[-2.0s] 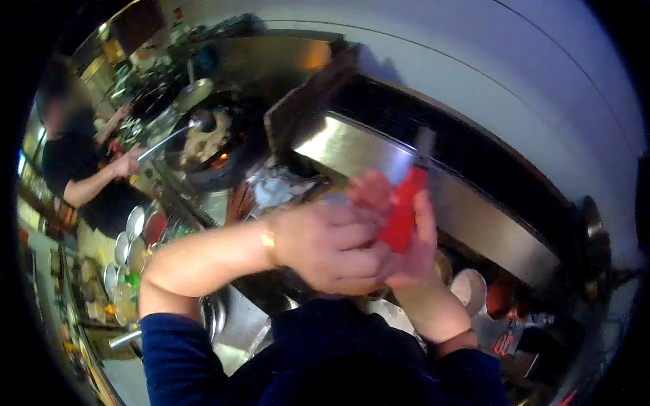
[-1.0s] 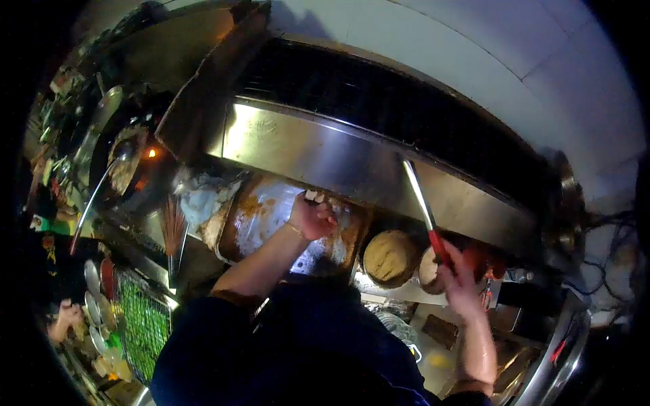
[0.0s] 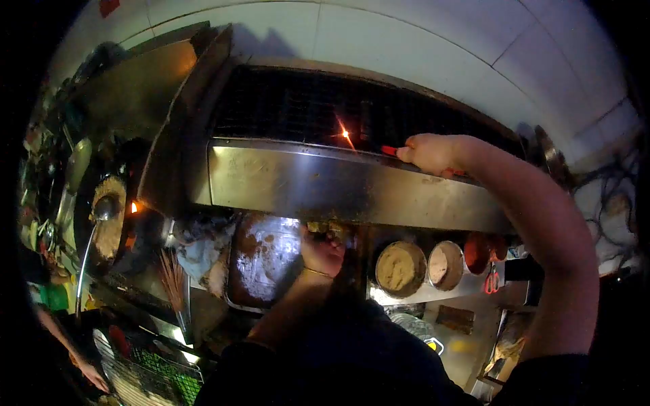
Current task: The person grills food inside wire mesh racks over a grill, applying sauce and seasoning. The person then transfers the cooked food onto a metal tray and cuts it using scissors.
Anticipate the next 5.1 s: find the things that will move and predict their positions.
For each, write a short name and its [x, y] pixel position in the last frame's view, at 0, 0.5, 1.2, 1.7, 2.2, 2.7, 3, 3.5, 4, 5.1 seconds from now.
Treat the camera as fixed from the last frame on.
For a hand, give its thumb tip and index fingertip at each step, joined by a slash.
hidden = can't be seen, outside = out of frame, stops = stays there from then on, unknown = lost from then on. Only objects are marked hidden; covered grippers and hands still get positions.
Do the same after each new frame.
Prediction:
red long-neck gas lighter: [396, 152] [403, 155] [395, 161] [304, 140] [289, 133] [311, 137] [343, 134] [469, 257] [457, 302] hidden
left hand: [305, 222]/[324, 224] [317, 223]/[326, 227] [308, 238]/[335, 237] [299, 239]/[332, 233] [303, 236]/[335, 234] [304, 236]/[333, 239] [303, 225]/[327, 233] [313, 225]/[325, 236] [308, 228]/[323, 243] [459, 333]/[453, 315]
right hand: [399, 154]/[414, 160] [398, 157]/[419, 167] [417, 174]/[414, 181] [289, 152]/[311, 157] [272, 140]/[304, 151] [273, 139]/[300, 150] [343, 163]/[349, 161] [463, 283]/[465, 266] [457, 315]/[470, 303] [581, 244]/[584, 234]

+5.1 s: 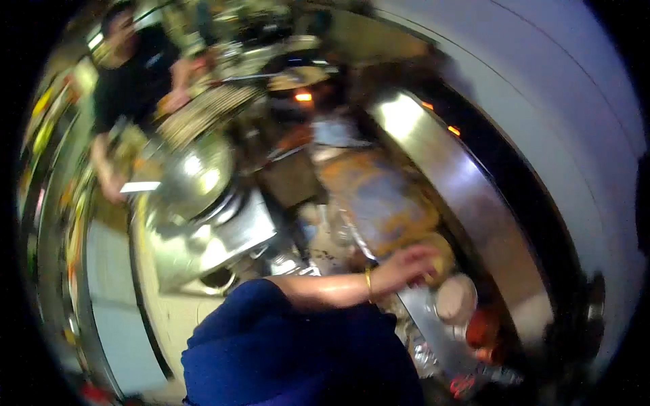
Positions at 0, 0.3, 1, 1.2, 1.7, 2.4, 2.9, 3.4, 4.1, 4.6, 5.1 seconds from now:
wire mesh rack with pale meat: [206, 114] [206, 114] [284, 78] [290, 80] [286, 50] [528, 174] [548, 237] [553, 241] [568, 248] [558, 235] [556, 227]
wire mesh rack with green vegetables: [280, 88] [280, 88] [290, 85] [296, 89] [290, 60] [522, 191] [533, 243] [534, 247] [542, 252] [531, 242] [531, 242]
left hand: [429, 265]/[437, 255] [151, 172]/[130, 139] [250, 105]/[243, 83] [255, 99]/[252, 100] [235, 70]/[235, 67] [480, 194]/[482, 175] [503, 271]/[515, 243] [521, 296]/[529, 261] [560, 261]/[551, 268] [536, 245]/[530, 264] [527, 244]/[532, 267]
right hand: [565, 391]/[573, 386] [579, 312]/[596, 296] [409, 270]/[423, 241] [390, 286]/[413, 271] [391, 330]/[405, 315] [531, 352]/[544, 346] unknown

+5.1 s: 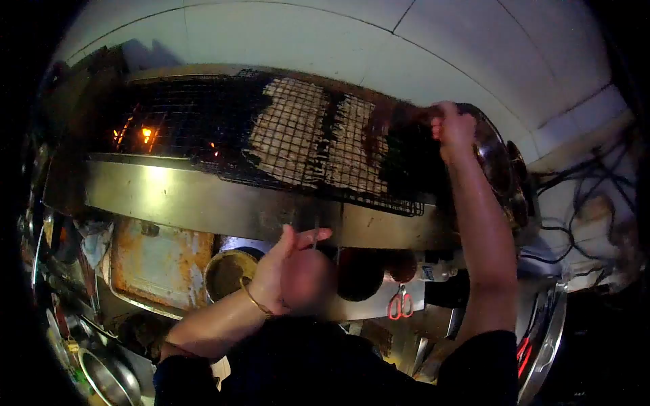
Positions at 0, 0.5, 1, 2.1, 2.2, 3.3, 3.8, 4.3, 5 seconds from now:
wire mesh rack with pale meat: [325, 137] [310, 135] [310, 135] [312, 137] [310, 142] [327, 139] [338, 141] [334, 140] [342, 1]
dark basting brush: [404, 119] [323, 98] [337, 127] [291, 70] [289, 84] [389, 75] [401, 138] [498, 140] [514, 160]
left hand: [286, 226]/[324, 235] [283, 218]/[327, 234] [284, 223]/[325, 234] [287, 229]/[324, 239] [287, 228]/[324, 239] [285, 229]/[322, 235] [289, 231]/[322, 238] [285, 265]/[265, 208] [281, 245]/[270, 211]
right hand: [437, 104]/[436, 114] [353, 75]/[354, 87] [364, 89]/[366, 102] [312, 77]/[311, 68] [310, 103]/[304, 91] [403, 74]/[399, 68] [425, 128]/[415, 133] [514, 156]/[509, 143] [515, 165]/[516, 162]

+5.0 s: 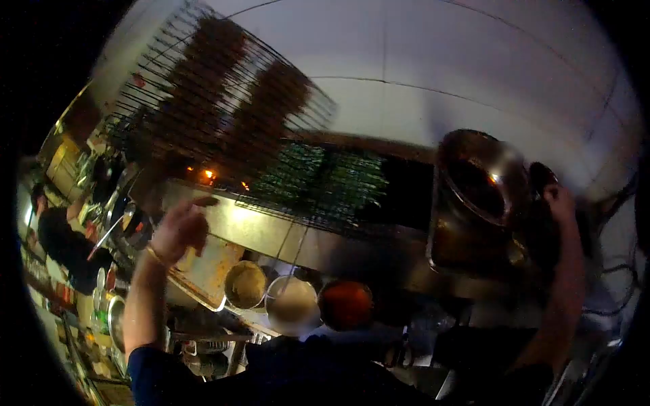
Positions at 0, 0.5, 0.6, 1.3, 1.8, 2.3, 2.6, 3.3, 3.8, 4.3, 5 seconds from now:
wire mesh rack with pale meat: [225, 96] [287, 177] [285, 178] [273, 180] [277, 170] [282, 181] [282, 181] [293, 179] [298, 176] [301, 176] [276, 142]
dark basting brush: [545, 183] [416, 116] [331, 168] [277, 151] [235, 202] [277, 146] [282, 139] [297, 163] [332, 162] [489, 124] [573, 232]
left hand: [195, 206]/[210, 200] [259, 248]/[270, 242] [259, 247]/[271, 240] [241, 238]/[264, 238] [254, 242]/[271, 239] [254, 240]/[277, 245] [256, 241]/[274, 245] [264, 247]/[279, 247] [264, 248]/[280, 247] [259, 246]/[277, 251] [250, 227]/[262, 216]
right hand: [545, 188]/[549, 185] [454, 97]/[446, 97] [350, 140]/[354, 143] [285, 131]/[291, 135] [242, 214]/[239, 202] [288, 165]/[279, 158] [282, 152]/[277, 141] [307, 176]/[304, 163] [340, 175]/[341, 165] [514, 126]/[510, 128] [559, 246]/[587, 235]

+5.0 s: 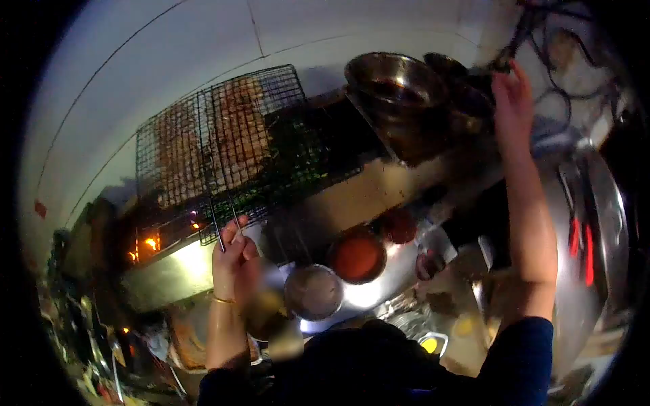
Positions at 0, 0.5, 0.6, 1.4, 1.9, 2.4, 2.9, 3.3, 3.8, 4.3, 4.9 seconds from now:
wire mesh rack with pale meat: [213, 142] [464, 178] [574, 370] hidden hidden hidden hidden hidden hidden hidden hidden
left hand: [238, 239]/[240, 222] [336, 305]/[354, 295] outside unknown
right hand: [491, 82]/[505, 66] outside outside unknown

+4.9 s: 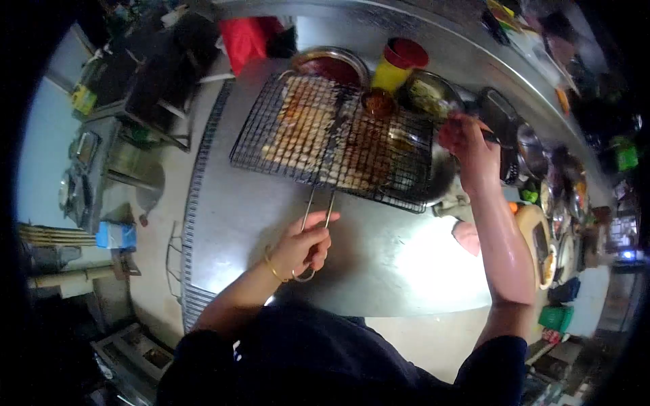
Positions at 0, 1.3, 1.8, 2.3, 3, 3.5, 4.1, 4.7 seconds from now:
wire mesh rack with pale meat: [330, 137] [373, 159] [374, 158] [370, 160] [375, 159] [374, 158] [383, 160] [378, 149]
metal sauce ladle: [414, 115] [389, 150] [377, 178] [392, 166] [404, 146] [455, 173] [451, 179] [425, 251]
left hand: [325, 231]/[334, 217] [336, 247]/[348, 239] [336, 249]/[350, 240] [333, 244]/[346, 237] [334, 242]/[348, 235] [327, 242]/[340, 233] [326, 245]/[341, 237] [337, 242]/[350, 231]
right hand: [466, 117]/[453, 117] [426, 197]/[415, 184] [410, 220]/[399, 207] [421, 218]/[411, 206] [425, 190]/[420, 176] [459, 214]/[461, 198] [456, 229]/[453, 214] [427, 305]/[422, 297]

